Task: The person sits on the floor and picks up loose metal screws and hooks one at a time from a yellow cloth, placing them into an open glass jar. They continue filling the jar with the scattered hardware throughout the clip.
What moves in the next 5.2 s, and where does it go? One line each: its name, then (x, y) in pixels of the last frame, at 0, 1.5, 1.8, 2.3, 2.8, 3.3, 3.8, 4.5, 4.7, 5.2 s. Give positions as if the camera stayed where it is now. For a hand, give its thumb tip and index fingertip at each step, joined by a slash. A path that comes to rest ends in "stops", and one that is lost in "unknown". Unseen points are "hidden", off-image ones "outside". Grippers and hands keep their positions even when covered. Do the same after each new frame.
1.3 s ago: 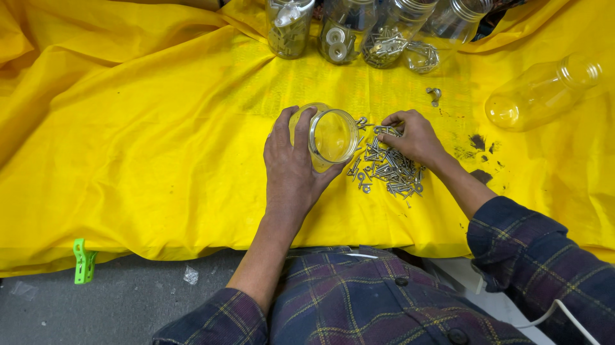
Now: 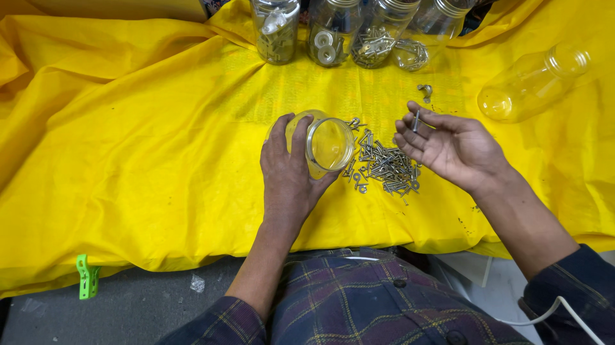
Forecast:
clear open jar: (319, 143) (309, 141) (312, 142) (316, 140) (315, 139) (314, 136) (319, 139) (307, 138) stops
pile of metal screws and washers: (387, 165) (375, 164) (377, 163) (383, 156) (389, 163) (389, 163) (382, 161) (376, 158) (374, 159) (382, 162)
left hand: (340, 171)/(307, 116) (332, 168)/(295, 116) (332, 169)/(299, 115) (334, 169)/(304, 114) (334, 169)/(303, 114) (337, 163)/(300, 110) (337, 169)/(308, 112) (332, 161)/(289, 111) stops
right hand: (431, 111)/(410, 106) (350, 158)/(352, 150) (348, 157)/(350, 145) (349, 159)/(352, 150) (353, 145)/(348, 141) (406, 96)/(355, 118) (407, 96)/(343, 141) (370, 163)/(376, 142) (371, 160)/(376, 149) (369, 147)/(368, 136)

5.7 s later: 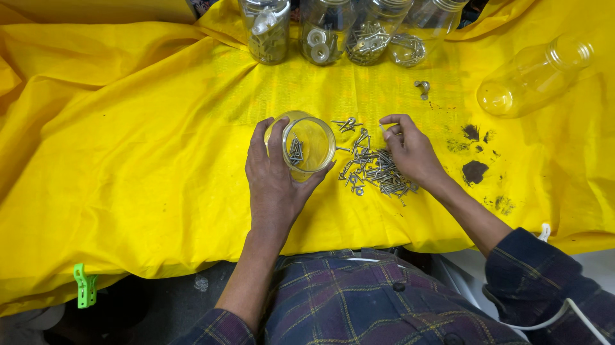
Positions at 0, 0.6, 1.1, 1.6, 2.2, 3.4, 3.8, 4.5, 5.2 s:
pile of metal screws and washers: (379, 169) (379, 169) (379, 169) (379, 169) (379, 169) (379, 169) (392, 158) (385, 172) (385, 172)
left hand: (329, 166)/(282, 119) (330, 170)/(290, 118) (329, 165)/(278, 120) (325, 173)/(274, 127) (322, 171)/(270, 126) (323, 169)/(271, 124) (326, 168)/(274, 122) (330, 169)/(280, 123) (333, 170)/(290, 121)
right hand: (386, 135)/(383, 129) (409, 97)/(339, 132) (401, 128)/(390, 133) (351, 125)/(353, 114) (355, 161)/(358, 150) (397, 150)/(402, 146) (384, 174)/(392, 150) (419, 141)/(405, 142) (403, 137)/(391, 131)

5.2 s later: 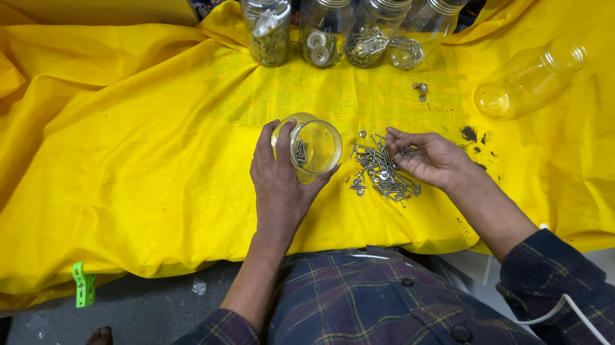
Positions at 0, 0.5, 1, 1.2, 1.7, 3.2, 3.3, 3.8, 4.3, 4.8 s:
pile of metal screws and washers: (383, 170) (383, 170) (383, 170) (383, 170) (373, 158) (369, 155) (368, 155) (358, 161) (362, 187) (362, 187)
right hand: (402, 136)/(390, 131) (349, 159)/(323, 150) (372, 157)/(364, 145) (409, 156)/(414, 143) (365, 167)/(372, 147) (366, 171)/(374, 164) (365, 167)/(372, 161) (364, 164)/(370, 159) (356, 143)/(366, 143) (370, 134)/(380, 137)

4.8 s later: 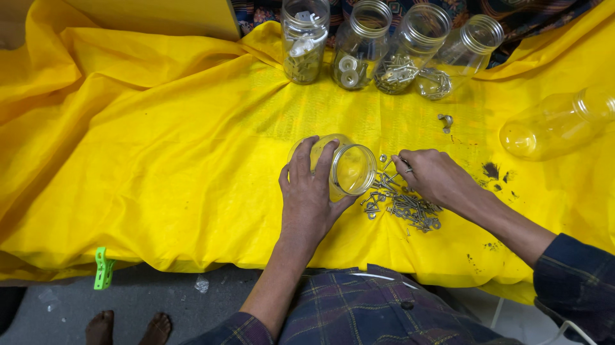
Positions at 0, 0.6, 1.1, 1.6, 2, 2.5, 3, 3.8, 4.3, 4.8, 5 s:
clear open jar: (335, 167) (335, 166) (334, 167) (332, 167) (323, 162) (325, 171) (327, 170) (323, 167) stops
left hand: (358, 198)/(333, 142) (359, 194)/(332, 141) (358, 201)/(337, 142) (358, 196)/(327, 138) (351, 208)/(349, 157) (352, 215)/(348, 160) (353, 213)/(348, 159) (340, 193)/(310, 144) (342, 186)/(308, 140) stops
right hand: (397, 164)/(405, 168) (391, 149)/(402, 156) (344, 170)/(355, 173) (344, 171)/(347, 165) (346, 190)/(345, 180) (351, 192)/(349, 184) (344, 196)/(340, 182) (427, 225)/(436, 207) (410, 233)/(422, 211) (394, 212)/(393, 202) (369, 229)/(374, 199)

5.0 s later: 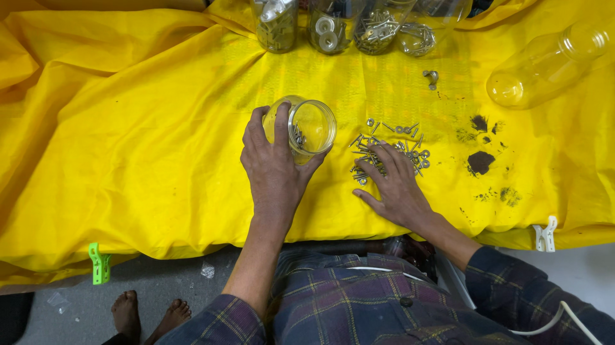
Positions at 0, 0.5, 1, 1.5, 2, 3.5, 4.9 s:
pile of metal screws and washers: (389, 159) (388, 158) (385, 162) (385, 162) (385, 162) (385, 162) (376, 156)
left hand: (326, 153)/(285, 104) (326, 155)/(287, 104) (333, 157)/(301, 103) (333, 151)/(295, 95) (328, 157)/(292, 102) (329, 160)/(294, 110) (323, 169)/(294, 113)
right hand: (358, 192)/(361, 162) (407, 157)/(412, 146) (404, 157)/(406, 148) (400, 151)/(397, 143) (408, 132)/(406, 128) (405, 156)/(408, 147) (362, 161)/(374, 155)

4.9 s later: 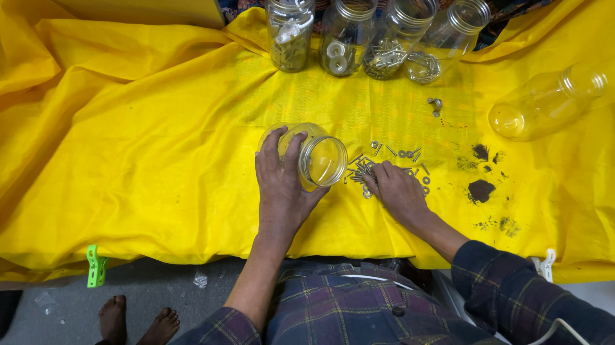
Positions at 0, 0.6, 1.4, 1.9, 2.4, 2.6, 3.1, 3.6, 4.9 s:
clear open jar: (307, 156) (308, 157) (303, 151) (299, 153) (302, 157) (297, 160) (301, 158) (299, 156) (299, 145)
pile of metal screws and washers: (379, 175) (379, 206) stops
left hand: (327, 186)/(302, 133) (332, 186)/(308, 132) (329, 172)/(290, 124) (340, 192)/(335, 137) (347, 177)/(340, 120) (339, 164)/(323, 116) (342, 170)/(315, 123) (334, 161)/(289, 121) (328, 162)/(287, 119)
right hand: (365, 179)/(377, 175) (355, 167)/(364, 163) (329, 145)/(346, 143) (338, 177)/(337, 173) (345, 158)/(342, 147) (334, 153)/(334, 147) (326, 162)/(317, 156) (334, 148)/(328, 136) (396, 174)/(395, 162)

